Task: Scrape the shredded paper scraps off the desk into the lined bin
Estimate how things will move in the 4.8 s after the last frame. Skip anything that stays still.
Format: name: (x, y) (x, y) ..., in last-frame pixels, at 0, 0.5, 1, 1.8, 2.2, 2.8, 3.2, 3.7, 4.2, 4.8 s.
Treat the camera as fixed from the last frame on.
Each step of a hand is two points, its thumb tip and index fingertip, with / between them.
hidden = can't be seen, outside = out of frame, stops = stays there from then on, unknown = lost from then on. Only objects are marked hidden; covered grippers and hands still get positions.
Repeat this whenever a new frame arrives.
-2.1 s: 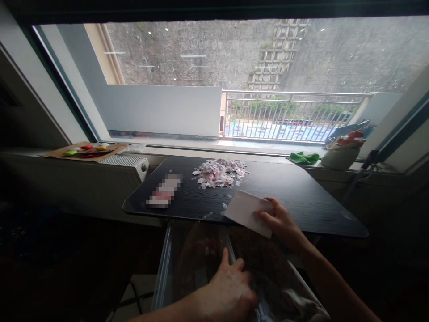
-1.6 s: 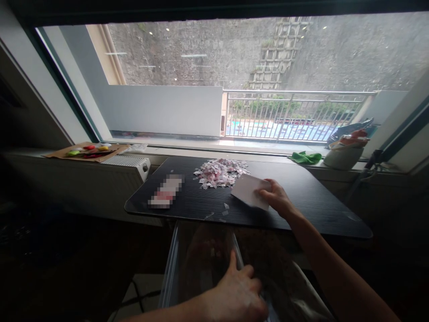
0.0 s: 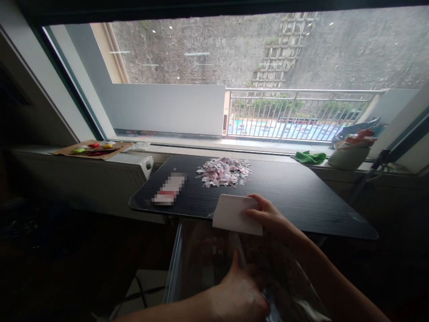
white plastic scraper card: (237, 215) (251, 187) (245, 182) (246, 197) (238, 195) (239, 204) (238, 206) (245, 207) (252, 178) (250, 182)
left hand: (266, 308)/(261, 309) (265, 314)/(258, 311) (263, 311)/(255, 310) (264, 313)/(257, 310) (264, 313)/(256, 310) (263, 312)/(256, 311) (264, 312)/(257, 312) (262, 309)/(254, 306) (261, 310)/(252, 307) (257, 309)/(250, 305)
right hand: (246, 209)/(245, 199) (257, 187)/(261, 179) (249, 183)/(252, 173) (252, 197)/(255, 188) (244, 195)/(247, 185) (246, 201)/(246, 191) (244, 205)/(243, 195) (252, 204)/(250, 192) (255, 179)/(259, 170) (256, 181)/(255, 170)

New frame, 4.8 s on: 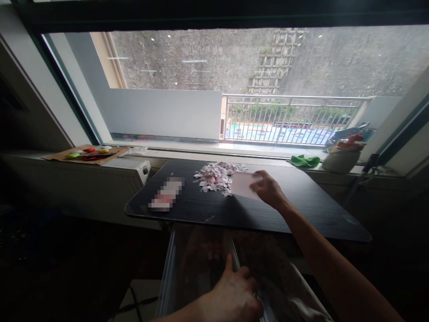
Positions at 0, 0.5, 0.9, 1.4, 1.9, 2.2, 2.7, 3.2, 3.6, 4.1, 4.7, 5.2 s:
white plastic scraper card: (247, 185) (247, 186) (252, 185) (243, 191) (258, 197) (258, 193) (255, 208) (268, 214) (265, 210) (264, 207) (243, 189) (247, 190)
left hand: (256, 315)/(249, 311) (254, 315)/(248, 312) (255, 313)/(249, 313) (254, 313)/(249, 313) (253, 313)/(247, 316) (252, 313)/(246, 316) (250, 312)/(244, 317) (250, 314)/(245, 319) (251, 311)/(245, 315) (252, 312)/(246, 313) stops
right hand: (253, 185)/(252, 174) (251, 188)/(251, 177) (257, 188)/(257, 177) (254, 192)/(250, 182) (263, 196)/(263, 187) (263, 194)/(266, 186) (260, 208)/(258, 200) (272, 212)/(269, 202) (269, 210)/(267, 200) (271, 206)/(269, 195) (250, 191)/(250, 181) (251, 189)/(253, 181)

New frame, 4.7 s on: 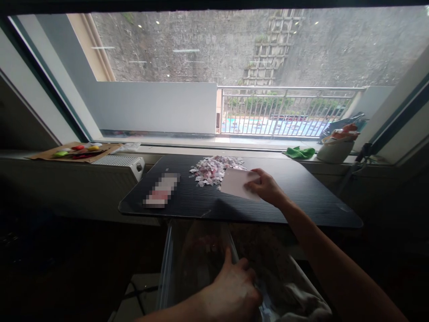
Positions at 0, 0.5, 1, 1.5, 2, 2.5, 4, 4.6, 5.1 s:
white plastic scraper card: (239, 183) (243, 184) (235, 188) (232, 188) (231, 192) (229, 189) (232, 189) (265, 198) (268, 207)
right hand: (247, 185)/(247, 175) (247, 183)/(249, 174) (242, 186)/(243, 176) (238, 187)/(239, 178) (237, 191)/(236, 181) (233, 188)/(234, 178) (245, 190)/(237, 183) (269, 197)/(270, 189) (274, 206)/(270, 198)

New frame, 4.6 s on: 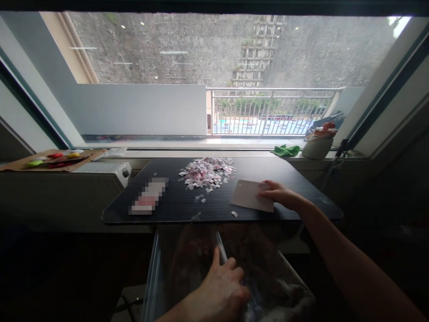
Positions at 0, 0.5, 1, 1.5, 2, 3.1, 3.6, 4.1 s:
white plastic scraper card: (253, 196) (257, 205) (234, 191) (220, 189) (213, 198) (214, 186) (213, 179) (213, 179)
right hand: (257, 195)/(258, 187) (262, 204)/(258, 196) (241, 191)/(242, 182) (224, 190)/(227, 182) (218, 197)/(220, 188) (219, 186)/(220, 177) (219, 181)/(216, 172) (220, 178)/(215, 170)

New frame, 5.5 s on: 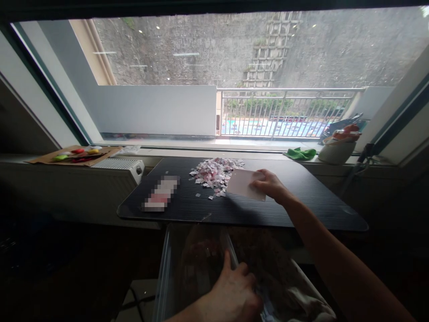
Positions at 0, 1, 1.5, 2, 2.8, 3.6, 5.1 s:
white plastic scraper card: (246, 184) (238, 190) (237, 192) (249, 189) (236, 188) (232, 189) (236, 189)
right hand: (253, 184)/(252, 176) (247, 190)/(245, 179) (244, 193)/(240, 183) (255, 189)/(252, 179) (244, 188)/(242, 177) (241, 188)/(237, 179) (246, 190)/(239, 180)

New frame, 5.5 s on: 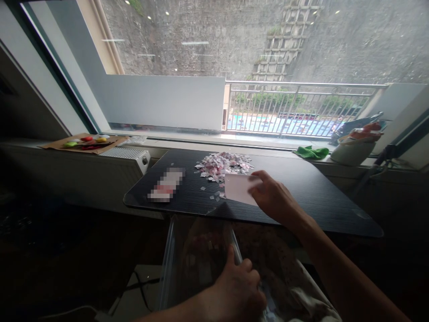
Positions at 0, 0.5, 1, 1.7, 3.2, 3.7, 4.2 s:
white plastic scraper card: (243, 189) (238, 181) (239, 182) (240, 191) (244, 195) (230, 196) (238, 193)
right hand: (253, 189)/(247, 178) (248, 182)/(243, 172) (249, 184)/(245, 174) (253, 191)/(248, 182) (252, 192)/(251, 180) (240, 193)/(239, 182) (248, 192)/(247, 178)

